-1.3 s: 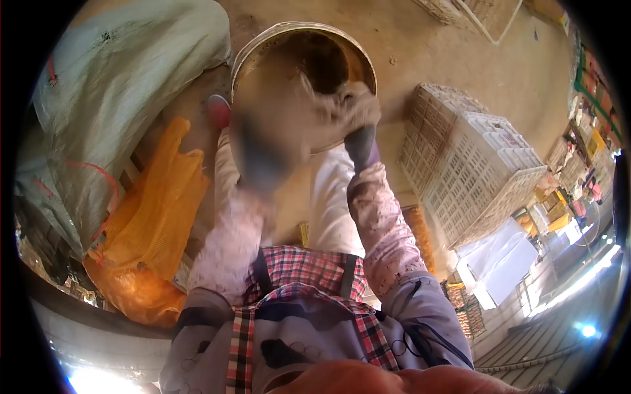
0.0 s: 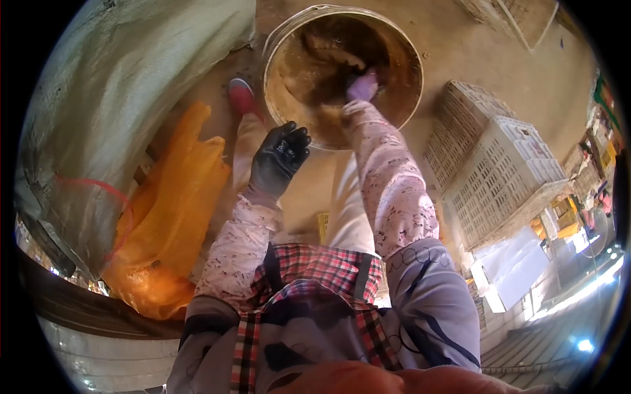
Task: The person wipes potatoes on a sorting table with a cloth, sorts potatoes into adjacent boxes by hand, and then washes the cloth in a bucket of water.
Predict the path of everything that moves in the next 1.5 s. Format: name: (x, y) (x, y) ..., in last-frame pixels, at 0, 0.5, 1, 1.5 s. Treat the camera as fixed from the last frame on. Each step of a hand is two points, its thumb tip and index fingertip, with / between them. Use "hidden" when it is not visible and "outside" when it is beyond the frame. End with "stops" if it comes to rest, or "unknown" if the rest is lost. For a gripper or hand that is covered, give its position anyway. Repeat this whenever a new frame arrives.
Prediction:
muddy brown cloth: (330, 61) (343, 121) (351, 126) (336, 75)
left hand: (271, 135)/(292, 125) (272, 155)/(292, 142) (286, 151)/(299, 140) (267, 148)/(285, 138)
right hand: (346, 71)/(354, 74) (371, 179)/(368, 145) (363, 182)/(378, 138) (340, 79)/(342, 78)

